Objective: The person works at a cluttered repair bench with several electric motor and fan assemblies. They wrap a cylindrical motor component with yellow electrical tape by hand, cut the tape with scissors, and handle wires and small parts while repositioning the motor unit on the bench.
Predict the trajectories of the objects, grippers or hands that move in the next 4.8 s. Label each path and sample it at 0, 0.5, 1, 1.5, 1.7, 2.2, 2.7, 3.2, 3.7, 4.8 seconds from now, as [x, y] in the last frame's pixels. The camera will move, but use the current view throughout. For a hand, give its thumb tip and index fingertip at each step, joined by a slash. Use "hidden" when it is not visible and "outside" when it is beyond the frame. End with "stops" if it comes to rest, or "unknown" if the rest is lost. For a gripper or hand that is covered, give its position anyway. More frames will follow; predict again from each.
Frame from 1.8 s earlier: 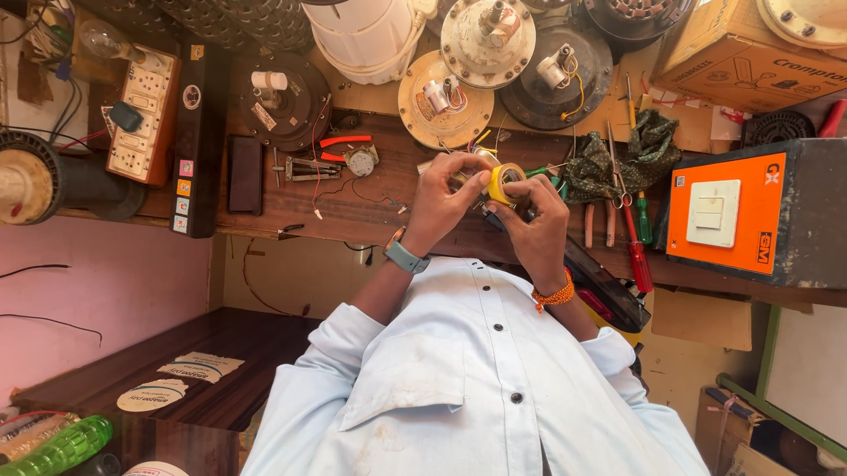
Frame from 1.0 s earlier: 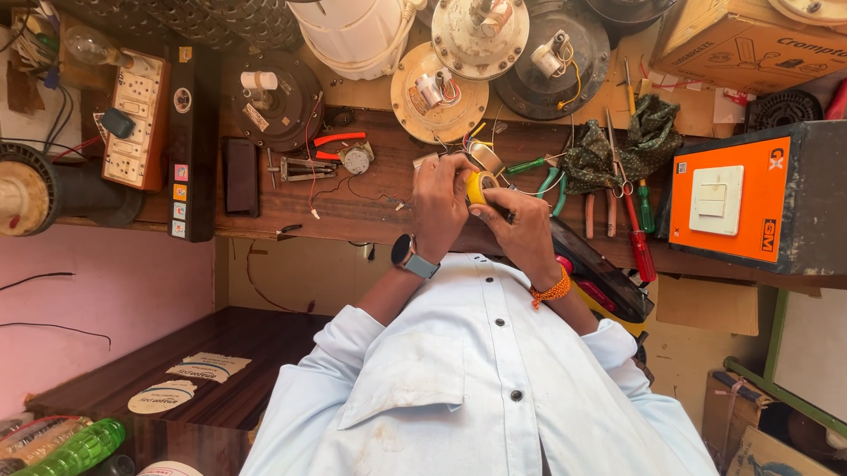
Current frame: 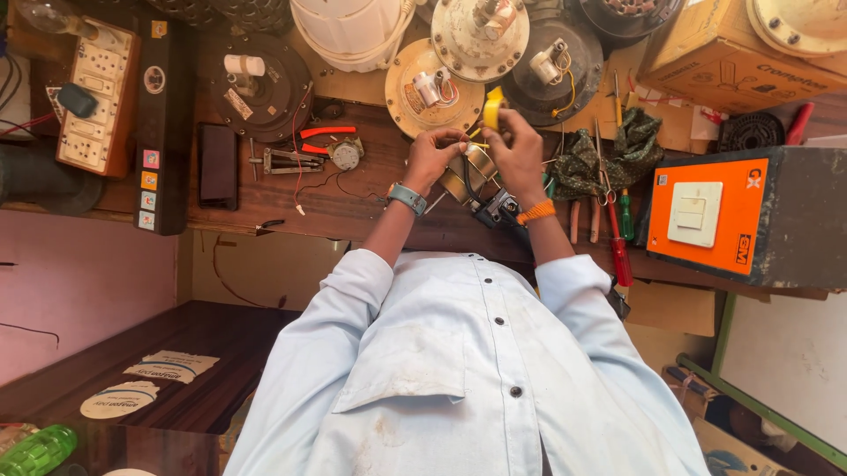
yellow electrical tape roll: [494, 114] [498, 133] [499, 127] [504, 125] [509, 129] [503, 126] [491, 143] [488, 151] [493, 156] [497, 146]
left hand: [466, 145]/[467, 137] [472, 147]/[470, 139] [490, 148]/[471, 102] [490, 152]/[480, 129] [488, 154]/[481, 133] [480, 150]/[477, 145] [482, 152]/[480, 133] [477, 150]/[476, 145] [480, 148]/[480, 142] [482, 160]/[471, 149]
right hand: [486, 127]/[487, 114] [484, 140]/[495, 135] [493, 140]/[497, 130] [496, 139]/[500, 129] [499, 142]/[504, 135] [505, 135]/[501, 132] [506, 158]/[491, 146] [502, 166]/[489, 155] [498, 191]/[482, 160] [505, 170]/[498, 159]

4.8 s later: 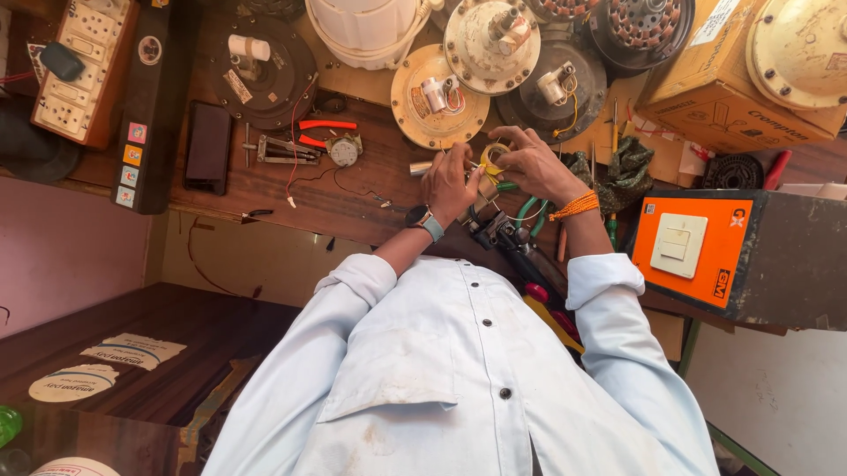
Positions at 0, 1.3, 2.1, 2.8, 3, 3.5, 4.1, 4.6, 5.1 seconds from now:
yellow electrical tape roll: [495, 159] [484, 149] [489, 168] [483, 165] [476, 167] [494, 157] [486, 187] [482, 170] [491, 161]
left hand: [479, 170]/[469, 158] [482, 177]/[485, 167] [478, 162]/[477, 165] [475, 172]/[481, 167] [484, 174]/[485, 165] [483, 162]/[477, 146] [462, 154]/[456, 156] [477, 180]/[483, 167] [485, 173]/[478, 173]
right hand: [501, 183]/[495, 171] [497, 168]/[490, 155] [494, 175]/[506, 169] [497, 173]/[478, 159] [490, 173]/[475, 157] [498, 179]/[503, 170] [481, 219]/[481, 195] [508, 180]/[483, 167] [490, 181]/[497, 174]

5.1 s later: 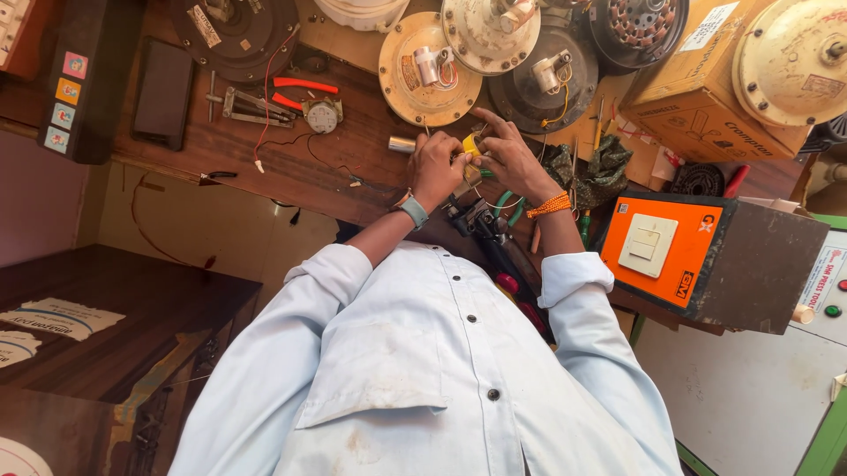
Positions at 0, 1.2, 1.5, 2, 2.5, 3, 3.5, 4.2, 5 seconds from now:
yellow electrical tape roll: [474, 145] [464, 128] [461, 130] [451, 147] [451, 150] [459, 147] [470, 162] [474, 159] [477, 138]
steel scissors: hidden hidden hidden [573, 183] [564, 186] [568, 195] [565, 213] [509, 157] [519, 171]
small fan motor on black arm: [466, 181] [465, 174] [463, 172] [446, 179] stops
left hand: [467, 157]/[460, 156] [471, 148]/[457, 144] [458, 140]/[446, 148] [436, 141]/[432, 132] [440, 149]/[436, 139] [459, 155]/[452, 139] [460, 159]/[463, 151] [465, 160]/[468, 154] [453, 146]/[454, 136]
right hand: [473, 165]/[480, 159] [474, 152]/[469, 137] [468, 150]/[468, 138] [523, 186]/[524, 176] [560, 215]/[573, 204] [559, 224]/[577, 208] [532, 232]/[539, 223] [559, 171]/[558, 155] [566, 183]/[568, 187]

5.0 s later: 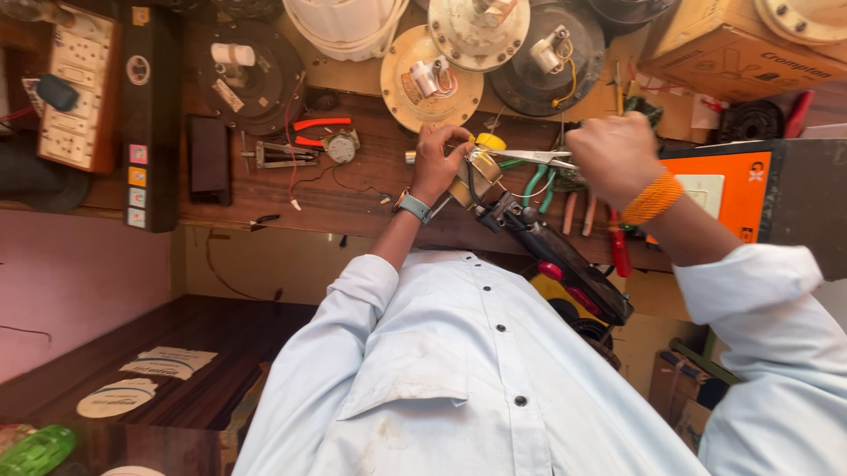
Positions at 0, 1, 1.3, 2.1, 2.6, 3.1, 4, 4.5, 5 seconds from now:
steel scissors: [540, 156] [601, 158] stops
thin white lead wire: [529, 194] [521, 193] [517, 191] [522, 194] [524, 193] [525, 194] [511, 191] [510, 195] [518, 192]
left hand: [470, 145]/[468, 136] [459, 149]/[457, 146] [454, 146]/[445, 143] [476, 143]/[469, 143] [481, 122]/[478, 124] [395, 217]/[394, 185] [368, 190]/[363, 181] [403, 187]/[398, 175] [399, 193]/[397, 182]
right hand: [592, 158]/[595, 162] [530, 163]/[526, 157] [521, 174]/[517, 172] [537, 207]/[530, 206] [538, 214]/[531, 213] [530, 204]/[523, 206] [518, 195]/[513, 197] [512, 199]/[506, 201] [518, 202]/[513, 205]

